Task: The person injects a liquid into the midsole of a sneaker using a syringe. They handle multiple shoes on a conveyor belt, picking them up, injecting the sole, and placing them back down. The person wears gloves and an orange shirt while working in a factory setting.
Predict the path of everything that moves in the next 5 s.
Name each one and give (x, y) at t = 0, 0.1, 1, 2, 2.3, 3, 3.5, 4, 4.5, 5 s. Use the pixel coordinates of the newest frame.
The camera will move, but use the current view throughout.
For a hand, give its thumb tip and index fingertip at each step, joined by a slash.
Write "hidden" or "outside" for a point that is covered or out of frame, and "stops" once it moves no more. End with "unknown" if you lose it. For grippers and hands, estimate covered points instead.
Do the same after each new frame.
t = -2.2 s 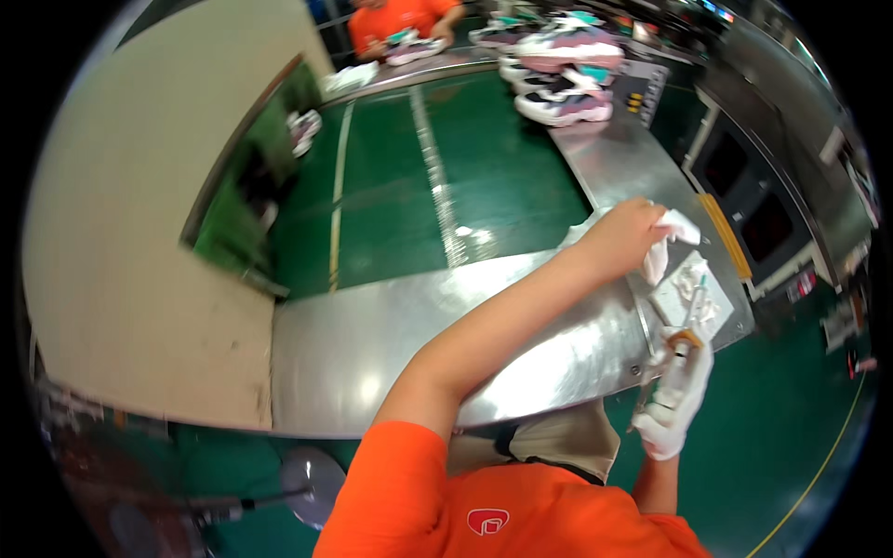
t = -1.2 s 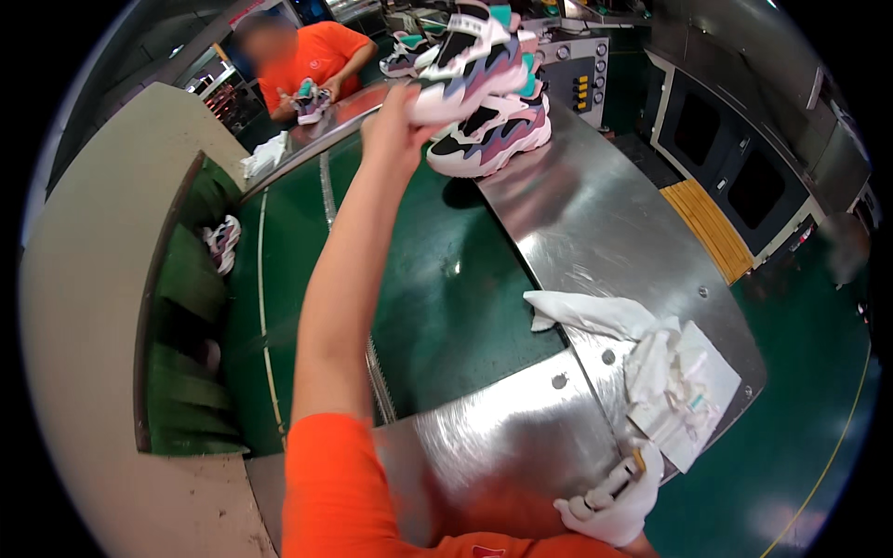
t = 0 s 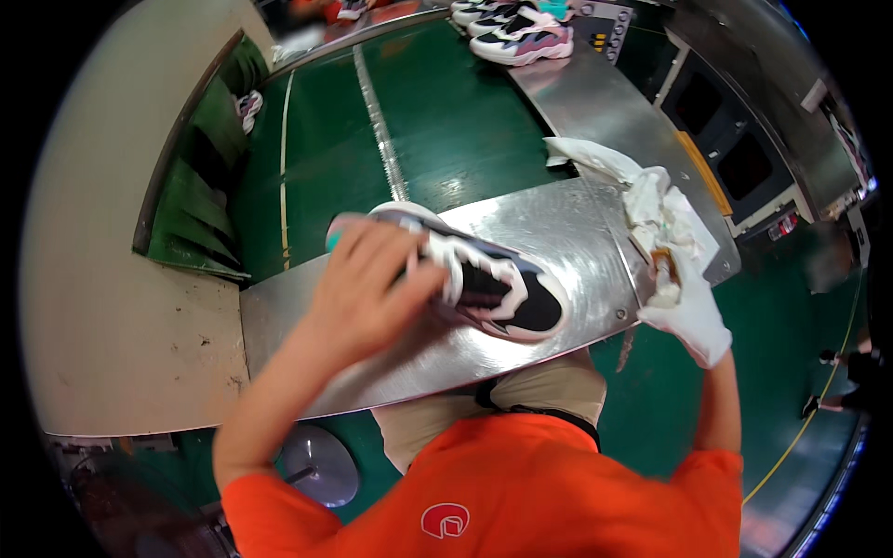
clear syringe with orange flange: (663, 265) (652, 273) (453, 299) (441, 292) (521, 306) (308, 271) (620, 180) (602, 245) (452, 292) (488, 297)
white, pink and black sneaker: (460, 276) (429, 300) (414, 362) (426, 370) (428, 372) (400, 359) (435, 358) (440, 360) (423, 364) (428, 370)
left hand: (425, 287)/(437, 265) (421, 365)/(419, 341) (430, 430)/(425, 412) (446, 435)/(422, 423) (447, 431)/(422, 427) (427, 423)/(426, 406) (432, 430)/(429, 413) (443, 432)/(428, 424) (432, 432)/(428, 413) (450, 432)/(428, 425)
right hand: (641, 315)/(657, 257) (652, 322)/(647, 271) (479, 259)/(438, 300) (487, 253)/(452, 293) (509, 260)/(508, 269) (313, 377)/(319, 280) (600, 236)/(633, 172) (690, 226)/(616, 222) (513, 224)/(453, 280) (514, 250)/(484, 284)

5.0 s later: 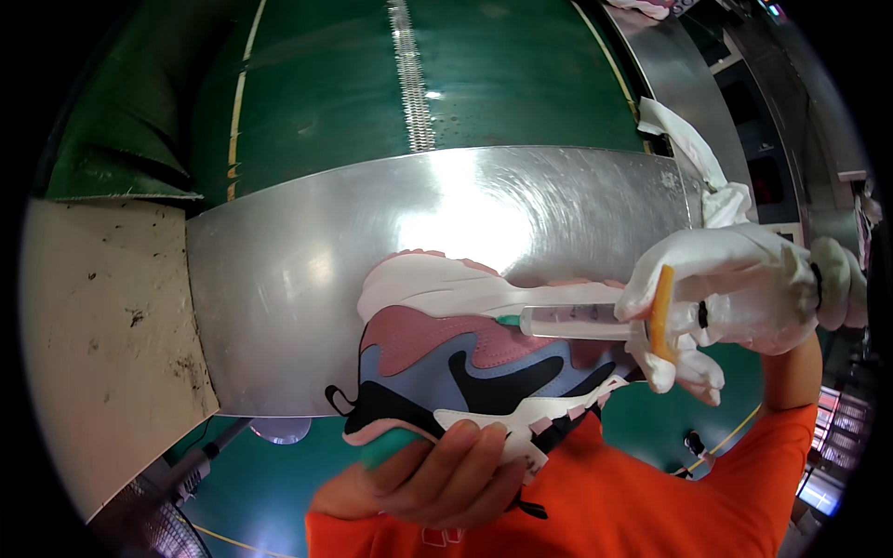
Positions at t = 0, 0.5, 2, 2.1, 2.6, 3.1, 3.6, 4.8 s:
clear syringe with orange flange: (635, 321) (670, 311) (719, 331) (739, 334) (747, 355) (721, 379) (665, 362) (687, 339)
white, pink and black sneaker: (474, 363) (480, 367) (489, 340) (503, 334) (523, 326) (535, 318) (562, 277) (594, 290)
left hand: (519, 462)/(504, 465) (512, 472)/(501, 454) (489, 429)/(489, 432) (518, 441)/(502, 432) (528, 416)/(523, 426) (535, 410)/(536, 397) (526, 354)/(565, 296) (613, 266)/(593, 182)
right hand: (699, 279)/(623, 294) (844, 233)/(802, 197) (821, 358)/(791, 314) (812, 365)/(774, 326) (789, 393)/(745, 350) (725, 496)/(716, 366) (659, 467)/(671, 366) (631, 441)/(687, 324)

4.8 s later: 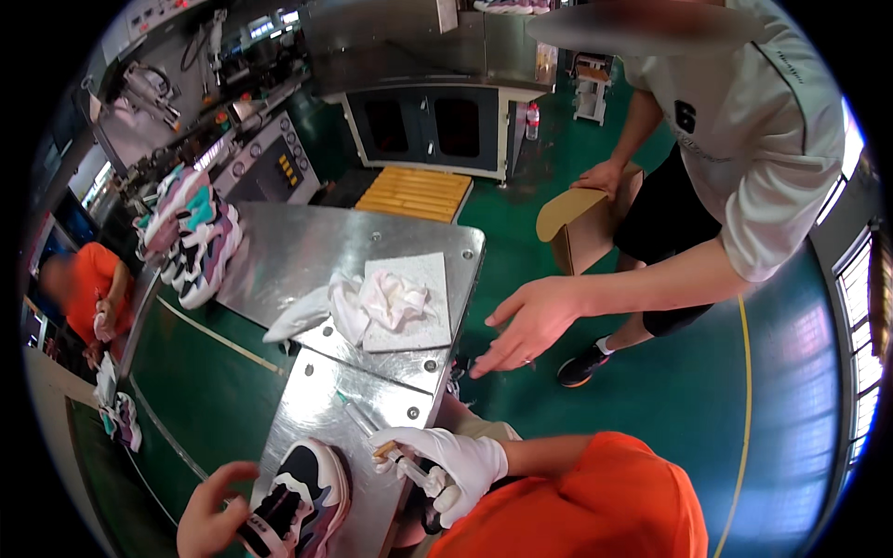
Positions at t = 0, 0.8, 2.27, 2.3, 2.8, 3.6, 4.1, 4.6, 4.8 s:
clear syringe with orange flange: (384, 446) (408, 398) (413, 349) (412, 350) (387, 385) (252, 452) (239, 455) (273, 442) (275, 448)
white, pink and black sneaker: (300, 502) (317, 504) (285, 520) (277, 527) (288, 526) (276, 509) (262, 517) (274, 507) (278, 507)
left hand: (260, 508)/(250, 472) outside/(328, 530) (295, 488)/(280, 454) (278, 502)/(258, 461) (250, 512)/(217, 476) (233, 487)/(207, 447) (209, 498)/(189, 465) (197, 497)/(193, 473) (198, 502)/(196, 478)
right hand: (442, 529)/(375, 439) (427, 487)/(402, 385) (431, 418)/(406, 329) (434, 418)/(406, 328) (438, 408)/(384, 360) (273, 455)/(237, 429) (236, 406)/(227, 436) (280, 451)/(268, 431) (276, 417)/(272, 437)

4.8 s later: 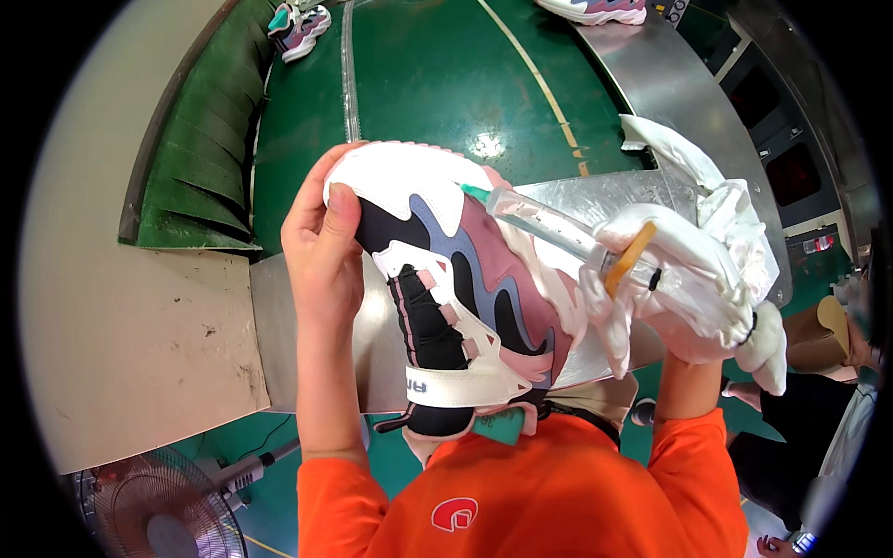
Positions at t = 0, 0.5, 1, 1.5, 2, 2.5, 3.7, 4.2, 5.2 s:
clear syringe with orange flange: (607, 255) (587, 272) (602, 286) (622, 309) (634, 338) (636, 342) (638, 332) (628, 337) (630, 341)
white, pink and black sneaker: (458, 286) (452, 285) (452, 283) (449, 280) (443, 285) (428, 288) (420, 261) (418, 293) (451, 319)
left hand: (340, 181)/(359, 143) (329, 187)/(348, 161) (326, 191)/(346, 167) (319, 190)/(344, 170) (313, 190)/(342, 179) (308, 188)/(344, 189) (352, 248)/(338, 220) (341, 329)/(350, 314) (400, 407)/(423, 408)
right hand: (692, 255)/(601, 231) (678, 288)/(588, 260) (674, 301)/(591, 273) (703, 337)/(622, 306) (684, 344)/(630, 328) (709, 393)/(630, 323) (710, 410)/(619, 324) (678, 438)/(617, 323) (689, 452)/(601, 327)

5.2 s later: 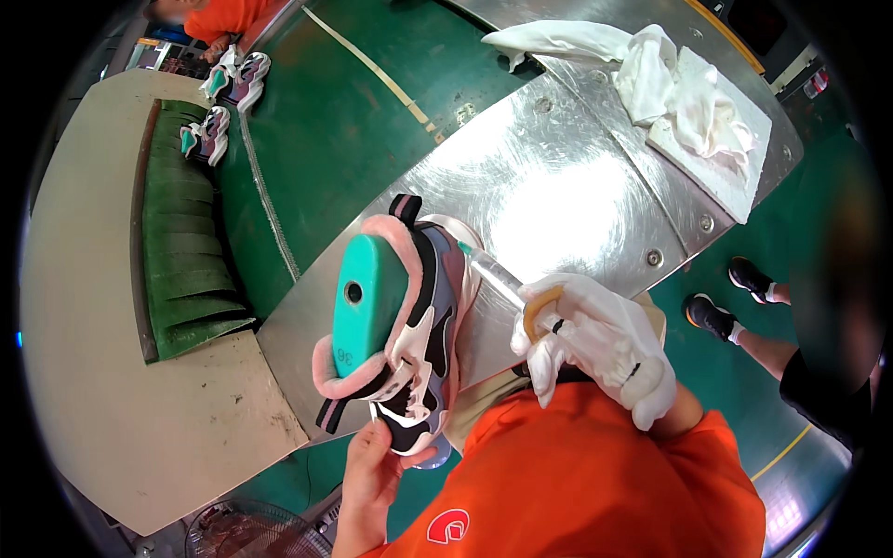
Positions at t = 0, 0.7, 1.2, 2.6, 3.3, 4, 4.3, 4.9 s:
clear syringe with orange flange: (533, 304) (509, 369) (519, 388) (480, 309) (638, 217) (651, 192) (652, 185) (662, 214)
white, pink and black sneaker: (405, 324) (404, 326) (401, 345) (327, 330) (277, 228) (351, 31) (356, 10) (292, 46)
left hand: (375, 419)/(410, 412) (391, 420)/(416, 410) (401, 412)/(360, 363) (320, 341)/(310, 317) (336, 294)/(291, 258) (340, 28)/(316, 18) (359, 1)/outside (290, 26)/(265, 45)
right hand: (643, 443)/(519, 291) (554, 504)/(499, 352) (569, 507)/(519, 360) (469, 422)/(499, 220) (583, 259)/(664, 174) (567, 267)/(648, 182) (576, 264)/(653, 177) (601, 250)/(671, 172)

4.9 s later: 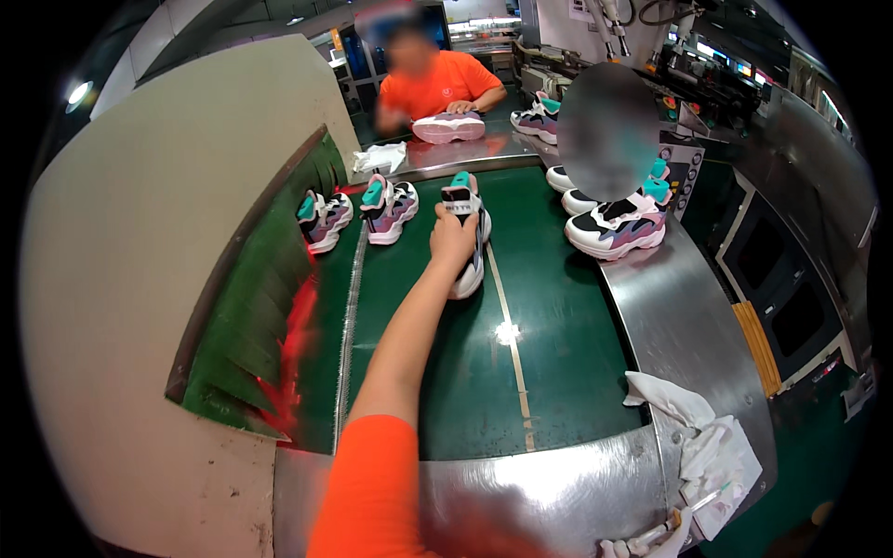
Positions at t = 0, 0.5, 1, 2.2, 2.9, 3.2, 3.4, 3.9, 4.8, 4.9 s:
clear syringe with orange flange: (663, 527) (670, 530) (671, 533) (663, 511) (672, 484) (628, 491) stops
white, pink and black sneaker: (465, 234) (455, 241) (461, 209) (460, 197) stops
white, pink and black sneaker: (615, 229) (615, 229) (615, 229) (560, 314) (428, 498) (338, 493) (321, 476) (349, 507) (351, 497) (349, 483)
left hand: (476, 215)/(444, 208) (446, 276)/(453, 298) (469, 234)/(473, 240) (522, 333)/(525, 339) outside/(419, 549) (303, 545)/(313, 530) (279, 525)/(288, 517) (308, 523)/(320, 518) (310, 539)/(324, 534) (311, 532)/(323, 531)
right hand: (610, 539)/(678, 499) (611, 547)/(675, 504) (608, 549)/(672, 509) (609, 539)/(678, 499) (621, 532)/(686, 467) outside/(620, 501) (532, 423)/(550, 361) (448, 226)/(487, 217) (475, 243)/(490, 229) (488, 263)/(500, 228)

